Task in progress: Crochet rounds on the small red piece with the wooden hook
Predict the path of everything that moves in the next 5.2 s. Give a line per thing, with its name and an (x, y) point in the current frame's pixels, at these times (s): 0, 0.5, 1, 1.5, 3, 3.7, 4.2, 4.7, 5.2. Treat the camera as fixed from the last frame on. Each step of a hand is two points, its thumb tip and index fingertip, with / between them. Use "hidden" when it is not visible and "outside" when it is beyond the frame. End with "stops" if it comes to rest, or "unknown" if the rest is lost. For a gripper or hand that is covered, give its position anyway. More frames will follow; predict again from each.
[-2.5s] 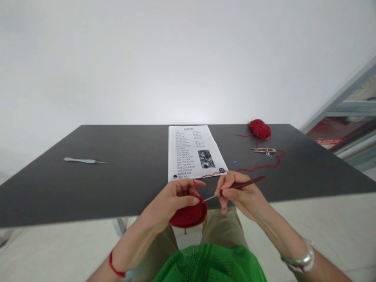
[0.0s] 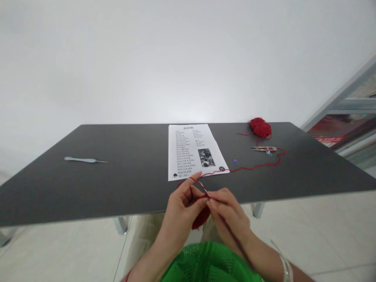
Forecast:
small red crochet piece: (200, 215) (188, 213) (182, 223) (181, 224) (193, 210) (194, 207) (194, 211) (193, 209) (197, 215)
wooden-handled crochet hook: (224, 222) (241, 209) (247, 207) (250, 208) (230, 188) (227, 187) (229, 188) (239, 204) (224, 220)
left hand: (211, 196)/(202, 172) (200, 196)/(202, 177) (198, 212)/(206, 192) (197, 212)/(208, 193) (202, 195)/(201, 177) (201, 193)/(199, 172) (203, 197)/(201, 174) (200, 194)/(198, 175) (205, 194)/(200, 176)
right hand: (211, 202)/(209, 201) (217, 205)/(218, 207) (222, 213)/(224, 218) (224, 214)/(224, 221) (218, 185)/(222, 189) (216, 182)/(220, 187) (218, 185)/(220, 189) (215, 197)/(217, 202) (207, 204)/(201, 207)

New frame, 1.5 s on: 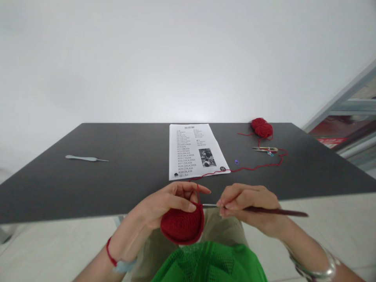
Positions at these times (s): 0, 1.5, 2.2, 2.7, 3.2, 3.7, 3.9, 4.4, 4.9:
small red crochet piece: (183, 224) (195, 209) (195, 207) (195, 211) (194, 209) (198, 214) (196, 214) (197, 202) (197, 204)
wooden-handled crochet hook: (253, 209) (232, 188) (229, 187) (231, 188) (241, 204) (225, 220) (224, 220) (236, 199) (246, 215)
left hand: (198, 212)/(209, 193) (204, 194)/(203, 176) (203, 193)/(200, 172) (204, 197)/(202, 174) (201, 193)/(200, 175) (206, 193)/(201, 176) (207, 197)/(203, 179) (200, 188)/(193, 167) (197, 193)/(203, 179)
right hand: (226, 214)/(227, 222) (220, 185)/(223, 189) (218, 182)/(222, 187) (220, 185)/(222, 189) (217, 197)/(219, 202) (208, 204)/(203, 207) (208, 207)/(199, 215) (219, 194)/(222, 196) (218, 206)/(219, 213)

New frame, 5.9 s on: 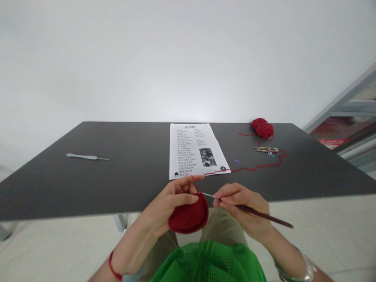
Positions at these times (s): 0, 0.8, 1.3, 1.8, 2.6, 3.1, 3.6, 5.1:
small red crochet piece: (189, 215) (197, 210) (197, 210) (198, 209) (200, 210) (201, 205) (204, 214) (201, 208)
wooden-handled crochet hook: (244, 208) (235, 193) (244, 198) (245, 209) (224, 226) (249, 217) (234, 220) (236, 191)
left hand: (202, 199)/(204, 179) (207, 197)/(206, 180) (203, 195)/(203, 176) (203, 193)/(201, 177) (208, 192)/(199, 171) (200, 196)/(204, 173) (214, 196)/(207, 174) (209, 194)/(207, 180)
right hand: (220, 206)/(223, 209) (223, 188)/(227, 192) (224, 195)/(228, 197) (221, 202)/(223, 207) (210, 210)/(206, 206) (222, 208)/(221, 215) (213, 205)/(215, 206) (225, 187)/(229, 192)

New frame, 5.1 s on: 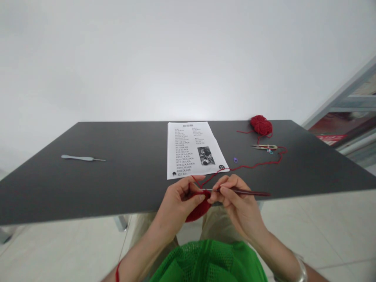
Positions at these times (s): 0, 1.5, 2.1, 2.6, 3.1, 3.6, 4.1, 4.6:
small red crochet piece: (199, 208) (199, 202) (200, 209) (198, 213) (189, 221) (195, 212) stops
wooden-handled crochet hook: (234, 191) (242, 221) (242, 196) (232, 220) (249, 202) (231, 186) (242, 191) (246, 204)
left hand: (206, 194)/(205, 179) (205, 192)/(201, 173) (204, 196)/(203, 172) (209, 197)/(206, 176) (203, 208)/(208, 186) (205, 201)/(208, 182) (205, 196)/(203, 178) (203, 197)/(201, 180)
right hand: (223, 186)/(227, 191) (214, 205)/(212, 207) (222, 198)/(227, 202) (212, 205)/(210, 211) (227, 207)/(228, 208) (221, 188)/(226, 190) (225, 192)/(229, 194) (222, 202)/(224, 205)

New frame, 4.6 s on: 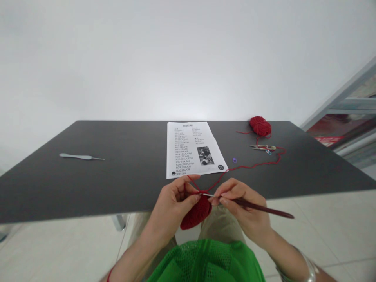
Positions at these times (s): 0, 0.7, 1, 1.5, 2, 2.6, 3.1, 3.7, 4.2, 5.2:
small red crochet piece: (196, 212) (199, 220) (198, 209) (198, 206) (199, 212) (192, 214) (186, 224) (199, 205) (198, 205) (200, 209)
wooden-handled crochet hook: (244, 204) (227, 225) (228, 227) (246, 228) (232, 202) (244, 205) (248, 202) (230, 188) (242, 196) (238, 237)
left hand: (202, 196)/(200, 180) (210, 201)/(205, 180) (206, 192)/(198, 172) (198, 196)/(202, 176) (207, 196)/(202, 172) (202, 199)/(205, 180) (200, 215)/(212, 197) (203, 196)/(205, 181) (204, 193)/(201, 177) (204, 195)/(200, 178)
right hand: (220, 201)/(223, 204) (210, 210)/(200, 217) (209, 209)/(202, 208) (219, 213)/(213, 226) (214, 196)/(216, 200) (221, 203)/(222, 205) (228, 212)/(229, 213) (221, 186)/(225, 190) (224, 193)/(228, 196) (214, 213)/(206, 216)

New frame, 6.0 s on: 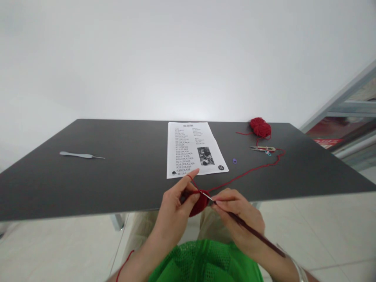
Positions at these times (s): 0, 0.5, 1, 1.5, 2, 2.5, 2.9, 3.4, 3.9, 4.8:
small red crochet piece: (199, 204) (200, 207) (200, 215) (192, 216) (187, 231) (198, 215) (201, 215) (199, 212) (199, 212) (198, 214)
wooden-handled crochet hook: (240, 222) (248, 217) (225, 231) (246, 206) (252, 205) (237, 202) (239, 231) (246, 211) (246, 224) (228, 230)
left hand: (199, 192)/(200, 171) (196, 196)/(207, 183) (213, 199)/(206, 176) (204, 201)/(206, 180) (200, 221)/(215, 199) (204, 202)/(207, 184) (209, 201)/(207, 183) (206, 198)/(203, 181) (206, 197)/(202, 181) (209, 201)/(205, 181)
right hand: (215, 207)/(215, 212) (223, 210)/(223, 220) (212, 211)/(207, 209) (222, 205)/(225, 206) (231, 214)/(234, 215) (220, 202)/(223, 201) (216, 211)/(211, 215) (216, 206)/(221, 208) (217, 204)/(216, 213) (213, 212)/(204, 216)

